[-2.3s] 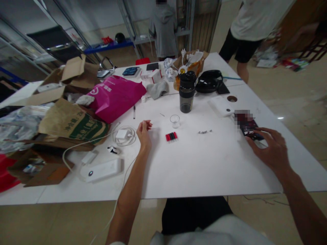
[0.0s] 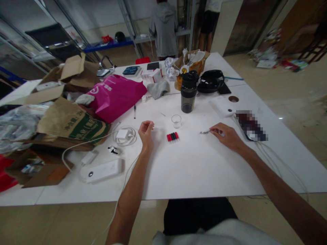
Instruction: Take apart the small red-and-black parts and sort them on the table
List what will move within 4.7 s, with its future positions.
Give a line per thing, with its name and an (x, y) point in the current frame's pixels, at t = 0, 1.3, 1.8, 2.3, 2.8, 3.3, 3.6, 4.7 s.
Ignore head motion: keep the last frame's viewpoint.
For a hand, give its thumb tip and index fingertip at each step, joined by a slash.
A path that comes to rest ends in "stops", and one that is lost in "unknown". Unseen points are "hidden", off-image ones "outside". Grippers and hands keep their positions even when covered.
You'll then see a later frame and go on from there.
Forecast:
left hand: (153, 122)/(151, 124) (154, 122)/(152, 124) (154, 122)/(152, 124) (153, 122)/(149, 123) (156, 127)/(154, 125) (180, 139)/(176, 129) (182, 145)/(178, 130) (177, 142)/(178, 132)
right hand: (210, 131)/(210, 131) (201, 134)/(201, 133) (202, 134)/(202, 132) (216, 125)/(217, 124) (219, 127)/(218, 127) (217, 124)/(219, 123) stops

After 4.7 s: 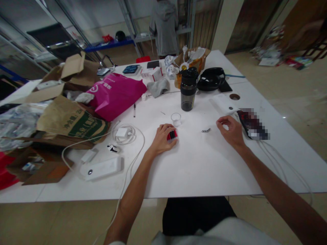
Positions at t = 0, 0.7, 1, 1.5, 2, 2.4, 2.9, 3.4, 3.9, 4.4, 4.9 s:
left hand: (177, 140)/(177, 131) (161, 122)/(159, 124) (156, 123)/(153, 122) (156, 125)/(153, 123) (156, 123)/(154, 123) (155, 121)/(154, 124) (155, 121)/(154, 123) (154, 121)/(153, 123) stops
right hand: (217, 122)/(219, 122) (220, 119)/(222, 120) (220, 121)/(221, 120) (220, 122)/(221, 122) (219, 120)/(221, 120) (225, 120)/(228, 118) (231, 118)/(241, 114) (222, 121)/(223, 122) (224, 122)/(223, 120) (220, 124)/(220, 124) (218, 123)/(219, 124)

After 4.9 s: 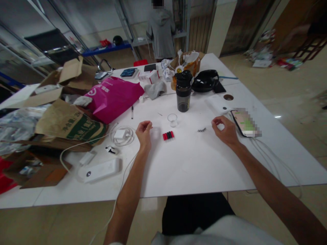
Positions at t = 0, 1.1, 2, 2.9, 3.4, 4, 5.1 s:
red cylindrical plug sleeve: (164, 137) (164, 137) (164, 137) (148, 121) (180, 129) (189, 137) (190, 138)
small metal pin: hidden hidden hidden (215, 120) (202, 127) (194, 135) (196, 137)
left hand: (152, 123)/(149, 123) (154, 127)/(151, 126) (168, 145)/(163, 135) (152, 126)/(147, 117) (179, 137)/(180, 127) (188, 142)/(190, 136) (188, 141)/(190, 137)
right hand: (213, 122)/(214, 123) (210, 126)/(211, 126) (199, 132)/(199, 131) (217, 116)/(219, 115) (203, 129)/(204, 127) (196, 137)/(195, 134) (194, 140)/(193, 138)

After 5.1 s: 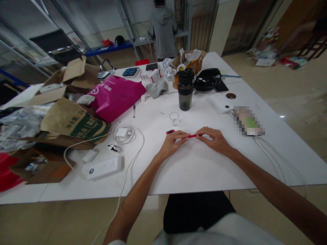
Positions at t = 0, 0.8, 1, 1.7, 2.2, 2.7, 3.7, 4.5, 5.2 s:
left hand: (189, 139)/(192, 135) (188, 137)/(191, 135) (188, 137)/(190, 135) (189, 137)/(190, 135) (189, 138)/(191, 136) (188, 138)/(192, 137) (166, 127)/(168, 130) (152, 122)/(159, 121) (154, 121)/(161, 123)
right hand: (196, 138)/(195, 137) (196, 137)/(195, 135) (197, 136)/(196, 135) (197, 135)/(197, 136) (197, 133)/(199, 136) (197, 133)/(199, 137) (231, 129)/(228, 128) (258, 137)/(257, 128) (249, 124)/(248, 118)

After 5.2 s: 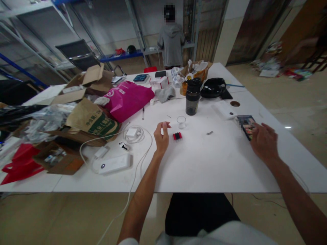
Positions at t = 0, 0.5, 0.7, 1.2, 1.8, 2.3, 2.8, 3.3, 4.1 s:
left hand: (165, 123)/(169, 124) (167, 123)/(171, 125) (168, 123)/(172, 125) (163, 122)/(168, 124) (160, 121)/(165, 124) (162, 121)/(166, 124) (164, 121)/(167, 124) (164, 121)/(167, 124) (178, 145)/(174, 133)

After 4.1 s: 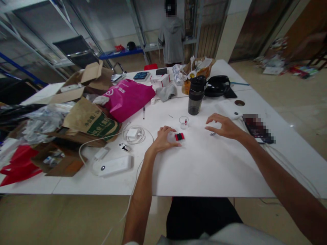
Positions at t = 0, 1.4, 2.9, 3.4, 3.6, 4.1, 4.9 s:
red cylindrical plug sleeve: (176, 137) (187, 129) (199, 137) (199, 136) (199, 136) (200, 137) (179, 125)
small metal pin: hidden (212, 125) (203, 137) (204, 136) (204, 136) (205, 135) (182, 122)
left hand: (180, 146)/(176, 133) (188, 136)/(187, 125) (197, 140)/(199, 135) (197, 139)/(198, 134) (197, 139)/(198, 135) (199, 140)/(199, 136) (182, 128)/(179, 125)
right hand: (205, 128)/(207, 125) (214, 125)/(214, 124) (203, 139)/(201, 138) (205, 138)/(204, 135) (205, 136)/(204, 135) (205, 137)/(205, 139) (178, 122)/(182, 122)

